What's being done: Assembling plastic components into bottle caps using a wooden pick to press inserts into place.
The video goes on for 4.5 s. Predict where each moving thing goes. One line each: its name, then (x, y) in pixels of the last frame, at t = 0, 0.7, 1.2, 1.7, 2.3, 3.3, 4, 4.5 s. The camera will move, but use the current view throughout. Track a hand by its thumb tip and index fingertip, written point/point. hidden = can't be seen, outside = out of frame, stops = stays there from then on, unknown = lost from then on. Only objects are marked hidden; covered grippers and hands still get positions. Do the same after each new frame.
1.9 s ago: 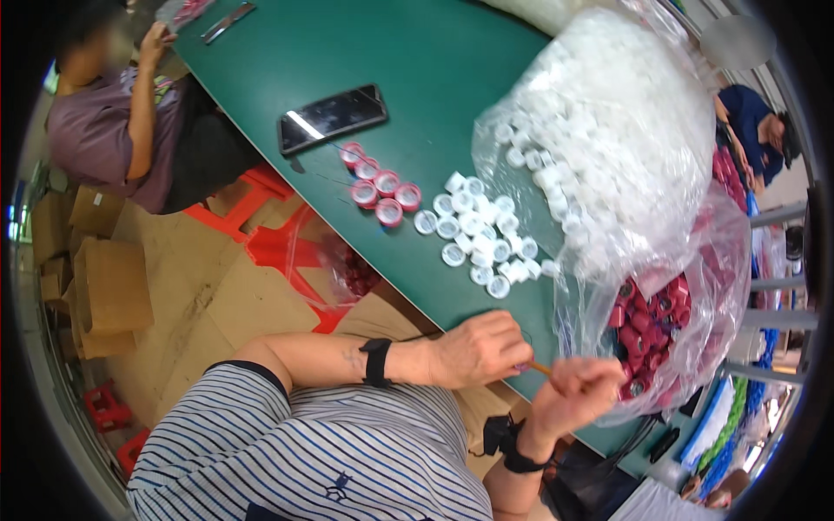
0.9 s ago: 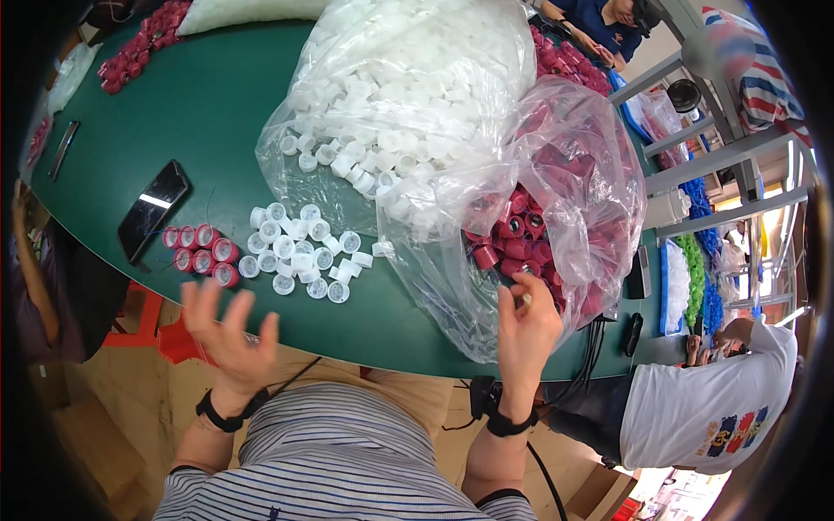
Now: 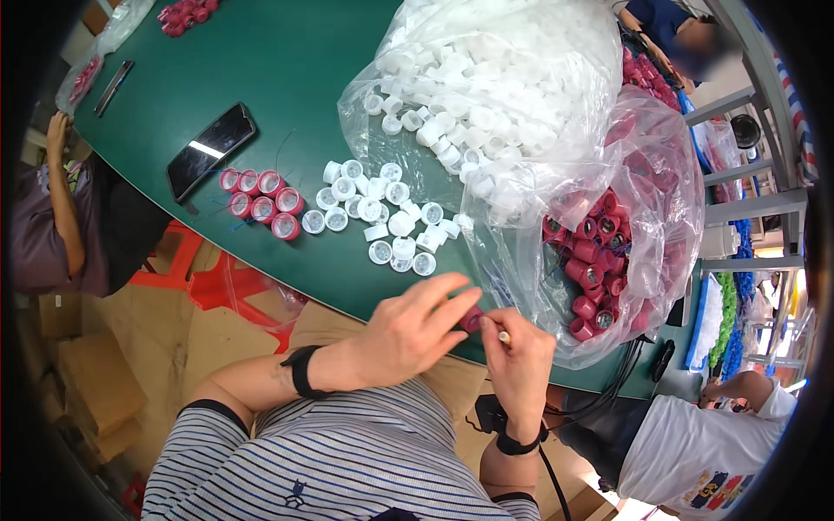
wooden pick: (504, 337) (483, 330) (509, 356) (475, 346) (464, 347) (493, 337) (487, 341) (475, 340)
red plastic cap: (472, 319) (468, 318) (460, 332) (466, 345) hidden (462, 329) (463, 327) hidden
white plastic insert: (424, 263) (424, 263) (424, 263) (424, 263) (424, 263) (424, 261) (446, 306) (438, 308)
left hand: (453, 326)/(471, 287) (456, 306)/(457, 301) (458, 326)/(466, 320) (465, 328)/(470, 322) (454, 313)/(454, 310) (418, 278)/(417, 266) (436, 300)/(451, 295) (430, 300)/(444, 297)
right hand: (487, 321)/(493, 323) (458, 326)/(472, 300) (483, 337)/(489, 321) (454, 339)/(462, 310) (446, 329)/(461, 296) (470, 319)/(473, 319) (463, 321)/(467, 316) (455, 321)/(460, 321)

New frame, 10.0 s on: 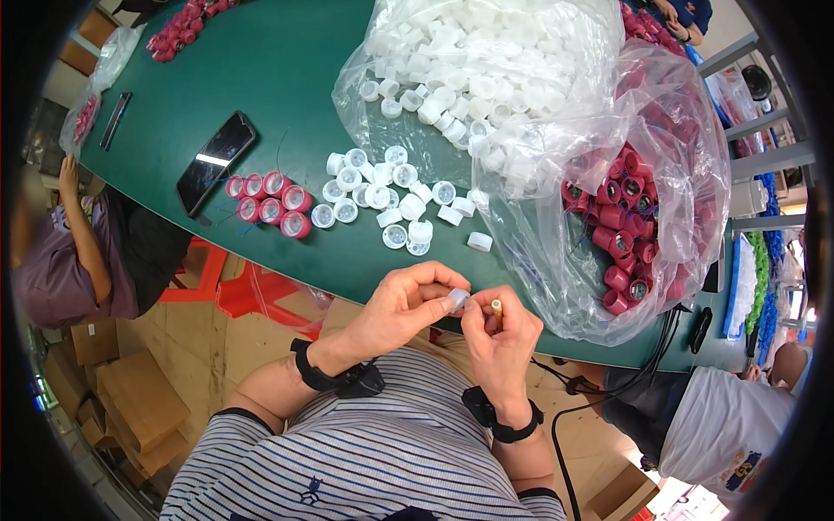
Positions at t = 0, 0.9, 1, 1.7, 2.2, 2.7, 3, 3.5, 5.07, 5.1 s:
wooden pick: (496, 310) (497, 310) (497, 310) (501, 308) (488, 310) (497, 318) (502, 332) (496, 339) (482, 326) (482, 325)
left hand: (452, 301)/(464, 291) (452, 298)/(463, 288) (452, 300)/(464, 290) (449, 295)/(466, 286) (451, 300)/(464, 287) (456, 308)/(463, 286) (455, 312)/(462, 289) (457, 320)/(465, 302) (445, 308)/(455, 294) (444, 309)/(455, 293)
right hand: (471, 301)/(475, 306) (471, 302)/(477, 309) (471, 301)/(476, 308) (474, 297)/(474, 304) (467, 299)/(473, 300) (470, 307)/(477, 299) (476, 313)/(485, 300) (471, 319)/(479, 303) (463, 317)/(468, 311) (463, 317)/(468, 311)

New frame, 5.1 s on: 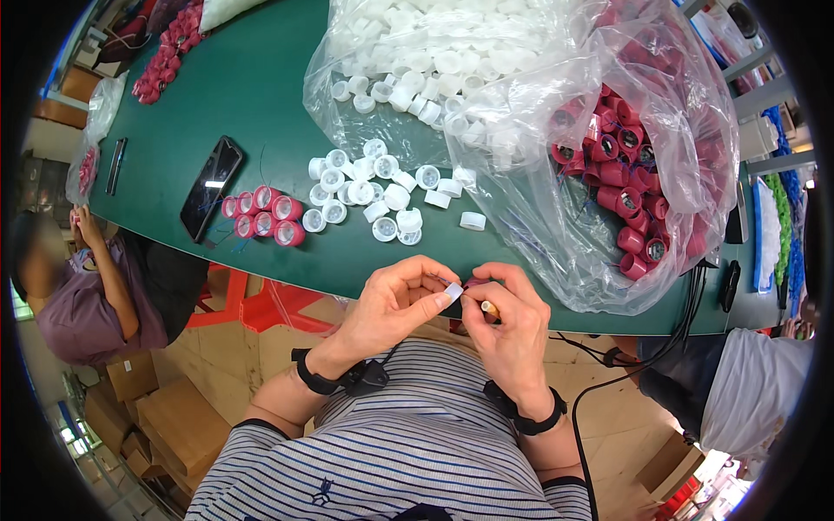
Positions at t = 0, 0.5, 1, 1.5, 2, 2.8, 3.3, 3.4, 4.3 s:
wooden pick: (489, 309) (496, 317) (508, 306) (511, 305) (511, 306) (516, 293) (525, 298) (528, 298) (532, 298)
red plastic cap: (474, 285) (477, 294) (474, 287) (483, 291) hidden hidden (487, 285) (486, 285) (506, 295)
white plastic insert: (452, 290) (456, 291) (466, 301) (477, 294) hidden hidden hidden (495, 288) (505, 294)
left hand: (446, 296)/(456, 279) (454, 298)/(454, 279) (471, 316)/(466, 290) (481, 307)/(485, 279) (487, 292)/(482, 286) (496, 291)/(488, 276) (498, 292)/(489, 276) (483, 299)/(474, 269) (486, 301)/(483, 277)
right hand: (468, 302)/(472, 295) (470, 303)/(478, 291) (473, 304)/(479, 285) (474, 305)/(482, 271) (472, 304)/(483, 274) (475, 297)/(490, 275) (481, 298)/(499, 271) (481, 300)/(500, 272) (489, 307)/(506, 277)

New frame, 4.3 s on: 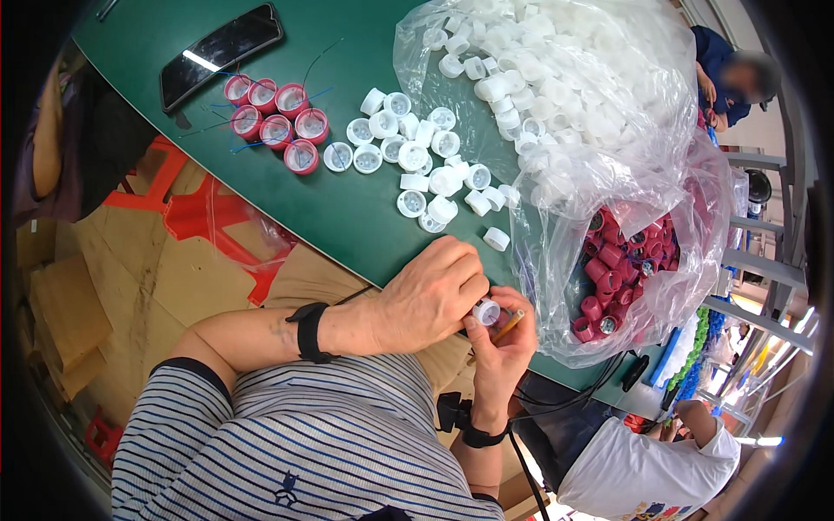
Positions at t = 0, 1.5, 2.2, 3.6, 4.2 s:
wooden pick: (508, 326) (503, 323) (539, 351) (503, 323) (495, 313)
right hand: (463, 318)/(492, 298) (468, 319)/(492, 299) (513, 338)/(533, 308) (594, 345)/(548, 322) (559, 303)/(514, 316)

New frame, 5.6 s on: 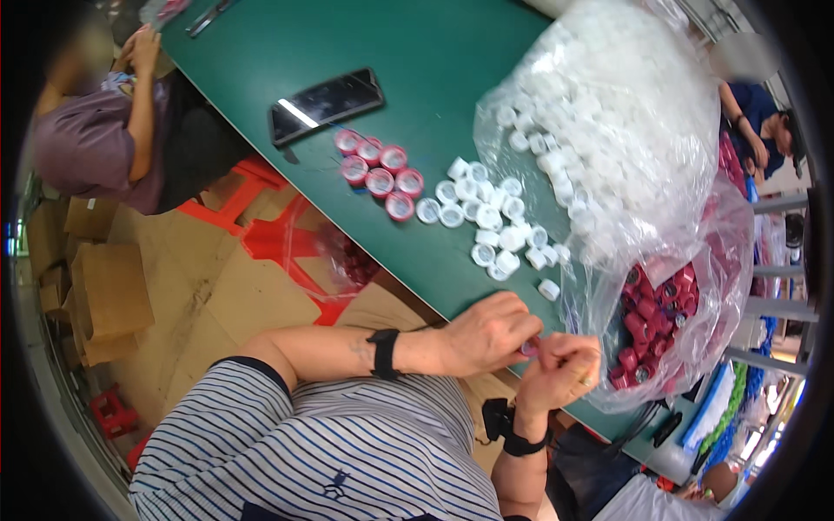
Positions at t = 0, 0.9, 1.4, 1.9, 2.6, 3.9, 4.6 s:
wooden pick: hidden (549, 368) (636, 356) (593, 378) (544, 371) (543, 371) (539, 376)
red plastic cap: (529, 346) (392, 207) (401, 213) stops
white plastic insert: (528, 348) (448, 264) (398, 212) stops
red plastic cap: hidden hidden (638, 347) (588, 347) (550, 351) (533, 345) (535, 344)
white plastic insert: (427, 210) (415, 204) (448, 264) (496, 299) (496, 299) (498, 306) (529, 331)
left hand: (523, 351)/(532, 335) (409, 228)/(412, 212) (431, 269)/(433, 265) (508, 345)/(536, 320) (548, 346)/(549, 341) (492, 321)/(508, 296) (521, 333)/(537, 324)
right hand: (596, 350)/(557, 352) (602, 374)/(571, 375) (626, 346)/(642, 341) (576, 355)/(598, 348) (530, 353)/(563, 323) (536, 348)/(543, 345) (532, 349)/(541, 348)

